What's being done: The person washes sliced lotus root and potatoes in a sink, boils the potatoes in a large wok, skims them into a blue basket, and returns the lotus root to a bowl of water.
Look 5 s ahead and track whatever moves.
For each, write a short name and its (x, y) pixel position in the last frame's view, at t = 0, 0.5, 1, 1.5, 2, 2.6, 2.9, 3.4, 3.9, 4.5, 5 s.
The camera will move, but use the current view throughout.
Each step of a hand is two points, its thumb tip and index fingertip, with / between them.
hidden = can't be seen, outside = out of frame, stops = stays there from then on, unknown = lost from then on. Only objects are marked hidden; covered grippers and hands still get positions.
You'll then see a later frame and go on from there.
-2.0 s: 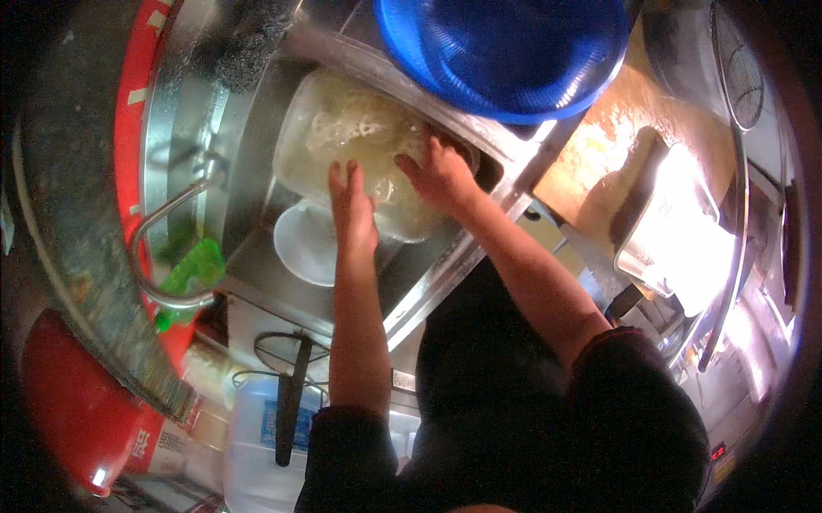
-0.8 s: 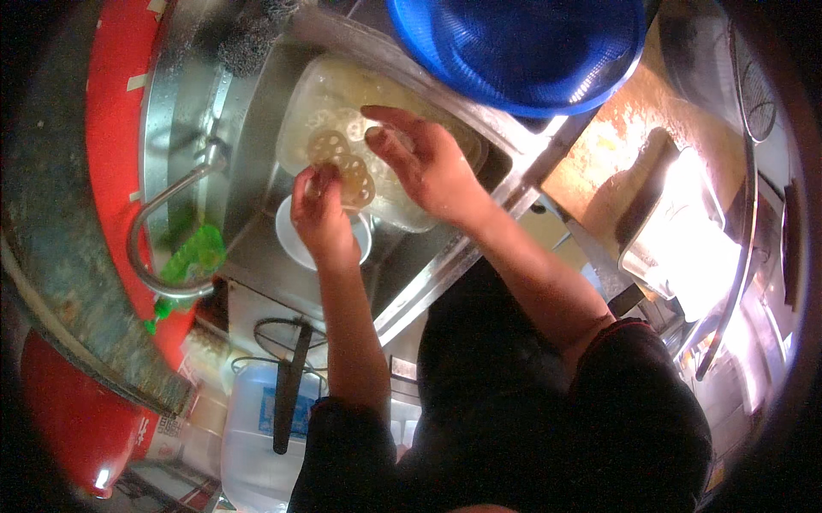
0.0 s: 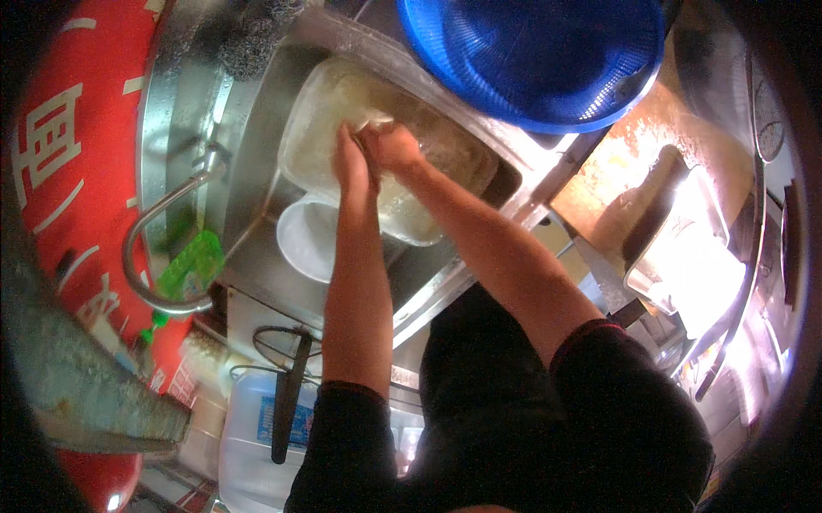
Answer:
handful of lotus root slices: (365, 139) (353, 197) (319, 245) (331, 231) stops
handful of lotus root slices: hidden hidden hidden hidden hidden hidden hidden (397, 144) (316, 278) hidden hidden
left hand: (341, 123)/(358, 119) (342, 201)/(354, 167) (313, 246)/(295, 237) (282, 181)/(263, 158) (358, 111)/(347, 92) (378, 130)/(377, 132) (378, 130)/(386, 137) (389, 164)/(387, 143) (307, 274)/(314, 241) (352, 165)/(326, 138) (367, 126)/(348, 107)
right hand: (360, 143)/(365, 132) (372, 197)/(367, 172) (334, 234)/(334, 223) (426, 150)/(440, 128) (362, 119)/(360, 101) (402, 139)/(407, 122) (407, 140)/(408, 144) (403, 157)/(405, 146) (320, 291)/(313, 263) (352, 134)/(344, 108) (357, 120)/(356, 113)

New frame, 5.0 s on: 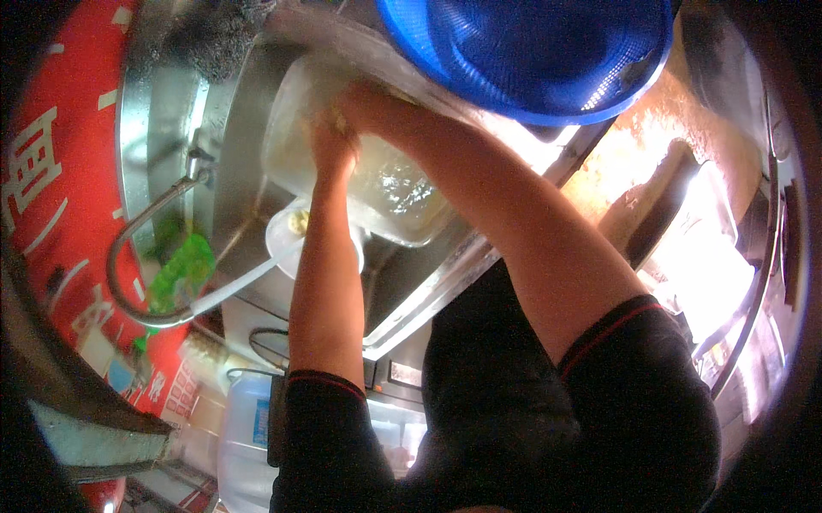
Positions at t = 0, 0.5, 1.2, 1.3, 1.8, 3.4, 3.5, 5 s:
left hand: (356, 122)/(335, 103) (355, 136)/(343, 124) (377, 141)/(377, 135) (365, 146)/(366, 142) (390, 144)/(388, 124) (411, 159)/(405, 146) (412, 159)/(406, 146) (382, 171)/(377, 171)
right hand: (346, 116)/(345, 108) (390, 137)/(389, 131) (403, 149)/(403, 155) (393, 147)/(392, 154) (410, 141)/(400, 154) (410, 154)/(410, 143) (411, 155)/(411, 145) (397, 216)/(383, 179)

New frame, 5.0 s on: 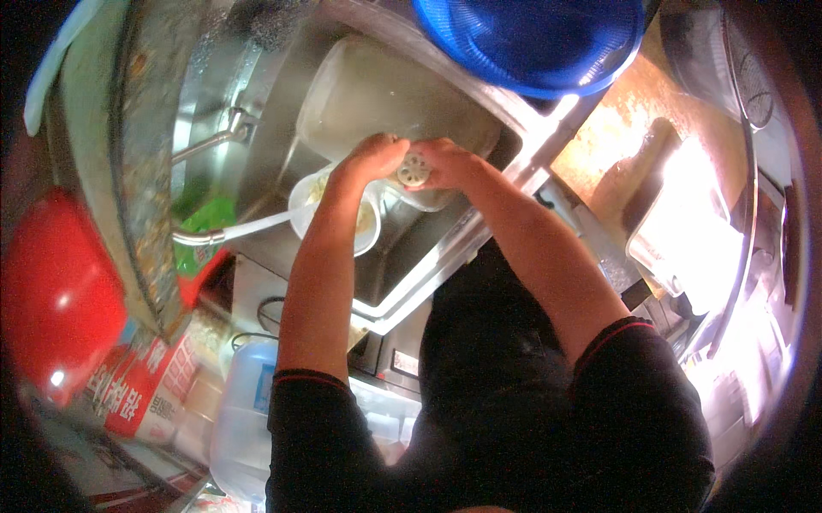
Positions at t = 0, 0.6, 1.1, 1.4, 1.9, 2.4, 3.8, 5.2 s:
handful of lotus root slices: (412, 169) (330, 217) hidden hidden hidden hidden hidden hidden
left hand: (403, 147)/(398, 149) (333, 227)/(321, 208) (390, 123)/(374, 99) (386, 111)/(371, 85) (386, 120)/(386, 106) (371, 92)/(365, 82) (372, 339)/(370, 336) (367, 298)/(363, 292)
right hand: (414, 190)/(403, 157) (342, 220)/(344, 211) (411, 114)/(409, 98) (396, 140)/(395, 127) (396, 138)/(398, 124) (386, 146)/(388, 132) (413, 212)/(412, 189) (392, 332)/(382, 314)

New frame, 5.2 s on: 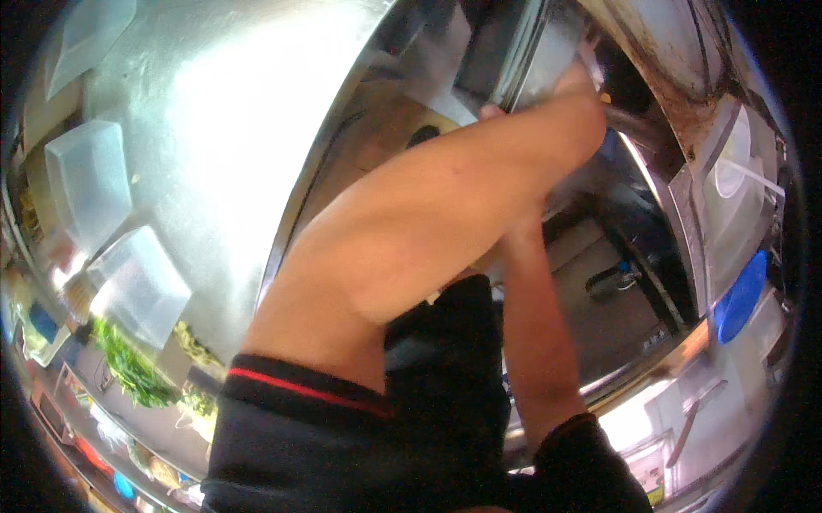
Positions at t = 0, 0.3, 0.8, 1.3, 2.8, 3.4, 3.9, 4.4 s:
green plastic food bag: hidden hidden hidden hidden (539, 152) (605, 391) (718, 419) (713, 393)
steel refrigerator door: (529, 62) (555, 67) (544, 44) (589, 88) hidden hidden hidden hidden
left hand: (593, 93)/(591, 83) (488, 55)/(501, 48) outside outside (411, 123)/(437, 103) (577, 314)/(585, 288) (737, 355)/(740, 343) (742, 74)/(736, 83)
right hand: (478, 126)/(509, 98) (521, 103)/(530, 71) (493, 167)/(485, 130) (489, 93)/(484, 72) (544, 303)/(545, 276) (578, 395)/(601, 371) (696, 394)/(698, 392) (679, 372)/(680, 377)

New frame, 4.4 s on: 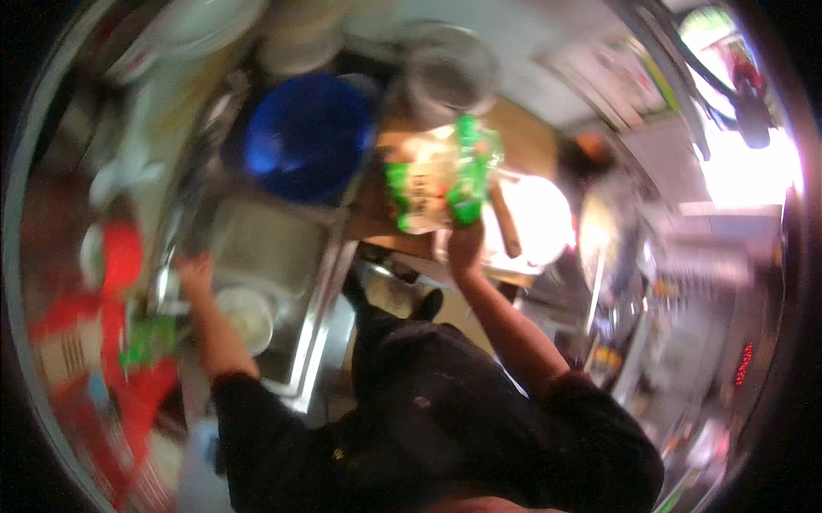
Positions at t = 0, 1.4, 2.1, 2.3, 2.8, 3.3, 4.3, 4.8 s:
wire skimmer with wooden handle: (456, 87) (523, 66) (579, 183) (570, 217) (595, 249) (603, 241) (620, 236) (600, 240)
long metal ladle: (595, 285) (624, 274) (616, 279) (614, 282) (646, 275) stops
green plastic food bag: (443, 177) (424, 177) stops
scoop of yellow potato slices: hidden (594, 233) (594, 233) (594, 235) (614, 252) (624, 242) (642, 236) (621, 234)
left hand: (174, 253)/(187, 249) (547, 269)/(539, 256) (567, 266)/(563, 258) (573, 295)/(568, 293) (604, 317)/(601, 318) (610, 324)/(603, 322) (621, 336)/(614, 332) (594, 349)/(589, 342)
right hand: (446, 216)/(456, 200) (605, 305)/(612, 299) (603, 305)/(603, 297) (602, 309)/(597, 305) (627, 327)/(631, 311) (621, 324)/(620, 321) (623, 315)/(621, 311) (622, 314)/(617, 312)

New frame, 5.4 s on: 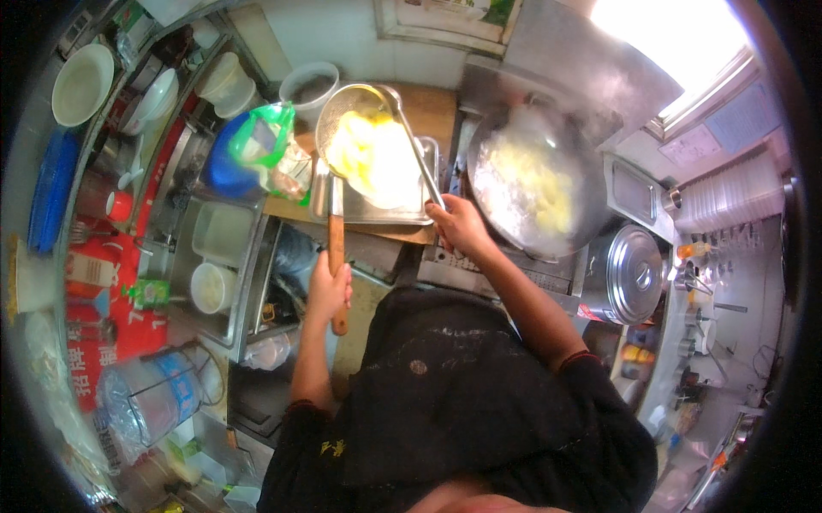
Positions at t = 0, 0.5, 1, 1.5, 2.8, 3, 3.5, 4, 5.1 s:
wire skimmer with wooden handle: (347, 144) (364, 132) (408, 117) (518, 158) (552, 172) (557, 161) (550, 170) (474, 157) (337, 139)
long metal ladle: (415, 147) (467, 137) (572, 174) (607, 230) (618, 218) (618, 217) (613, 219) (566, 181) (464, 150)
scoop of yellow potato slices: (366, 151) (388, 168) stops
scoop of yellow potato slices: (537, 186) (537, 186) (537, 186) (537, 186) (557, 159) (564, 146) (557, 158) (484, 143) (395, 159)
left hand: (348, 264)/(343, 265) (344, 273)/(327, 256) (378, 267)/(364, 250) (484, 237)/(476, 232) (501, 269)/(501, 266) (498, 269)/(499, 265) (495, 277)/(496, 274) (435, 300)/(437, 288) (341, 285)/(320, 268)
right hand: (430, 207)/(433, 215) (459, 218)/(456, 221) (557, 238)/(555, 235) (590, 283)/(588, 279) (594, 278)/(593, 272) (591, 276)/(589, 271) (587, 279)/(585, 272) (557, 257)/(553, 250) (479, 227)/(476, 226)

